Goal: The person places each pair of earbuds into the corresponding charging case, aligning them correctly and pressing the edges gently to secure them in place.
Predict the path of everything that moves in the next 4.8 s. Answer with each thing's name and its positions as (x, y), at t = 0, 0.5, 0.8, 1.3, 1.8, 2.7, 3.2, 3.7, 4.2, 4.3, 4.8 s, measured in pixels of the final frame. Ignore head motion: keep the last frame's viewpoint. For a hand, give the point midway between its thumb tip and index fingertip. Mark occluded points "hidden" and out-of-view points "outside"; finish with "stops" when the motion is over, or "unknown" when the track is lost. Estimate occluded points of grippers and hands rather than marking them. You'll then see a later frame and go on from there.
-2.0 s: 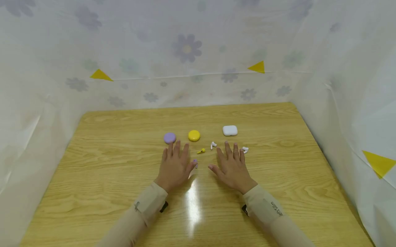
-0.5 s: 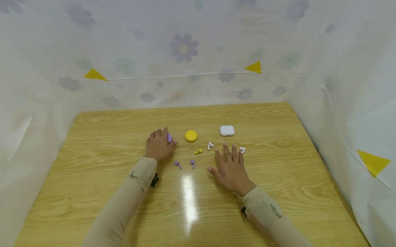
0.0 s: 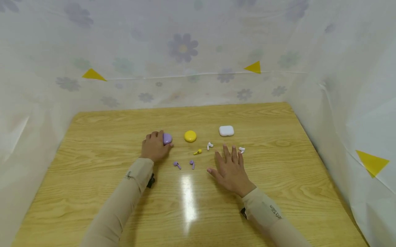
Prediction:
purple charging case: (166, 139) (166, 138) (166, 138) (169, 138) (178, 145) (192, 158) (199, 164) stops
left hand: (169, 137) (168, 138) (169, 137) (172, 138) (181, 145) (196, 158) (203, 162) (204, 165) stops

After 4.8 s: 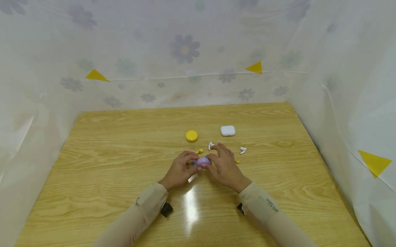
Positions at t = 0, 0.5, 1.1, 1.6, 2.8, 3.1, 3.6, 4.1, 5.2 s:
purple charging case: (204, 163) (202, 162) (202, 158) (193, 151) (179, 146) (179, 148) (181, 148) (184, 147) (187, 147)
purple earbud: (193, 163) (193, 163) (193, 163) (193, 163) (193, 161) (193, 161) (194, 153) (195, 144) (187, 145)
left hand: (203, 165) (201, 165) (200, 161) (192, 156) (179, 152) (179, 153) (180, 154) (183, 153) (188, 152)
right hand: (207, 163) (207, 161) (207, 155) (208, 151) (194, 162) (194, 162) (196, 160) (196, 145) (189, 145)

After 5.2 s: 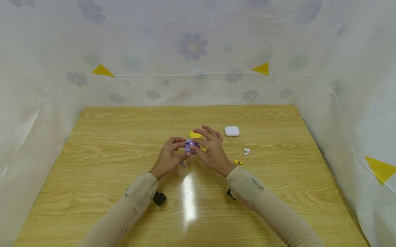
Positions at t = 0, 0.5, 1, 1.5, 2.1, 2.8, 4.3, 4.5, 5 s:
purple charging case: (191, 147) (191, 147) (192, 148) (192, 148) (192, 147) (193, 149) (184, 142) stops
left hand: (192, 151) (193, 151) (192, 152) (192, 151) (191, 151) (193, 152) (184, 146) stops
right hand: (193, 145) (191, 144) (196, 146) (199, 146) (198, 148) (198, 149) (193, 153) (186, 158) (182, 165)

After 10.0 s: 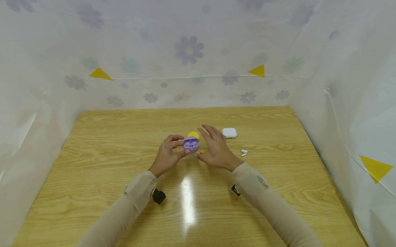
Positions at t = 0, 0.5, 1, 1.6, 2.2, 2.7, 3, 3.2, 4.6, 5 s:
purple charging case: (191, 145) (194, 145) (194, 145) (195, 146) (194, 146) (182, 146) (172, 144) (167, 144) (161, 142) (161, 142)
left hand: (190, 149) (193, 149) (193, 149) (194, 149) (194, 148) (180, 148) (169, 146) (165, 145) (158, 145) (158, 143)
right hand: (198, 141) (197, 145) (196, 145) (197, 147) (197, 147) (202, 145) (203, 145) (204, 144) (207, 146) (207, 147)

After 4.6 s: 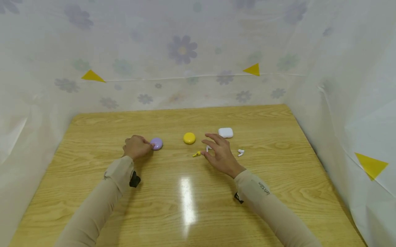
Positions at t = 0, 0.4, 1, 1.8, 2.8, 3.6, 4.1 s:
left hand: (153, 147) (153, 145) (164, 138) (187, 140) (192, 138) stops

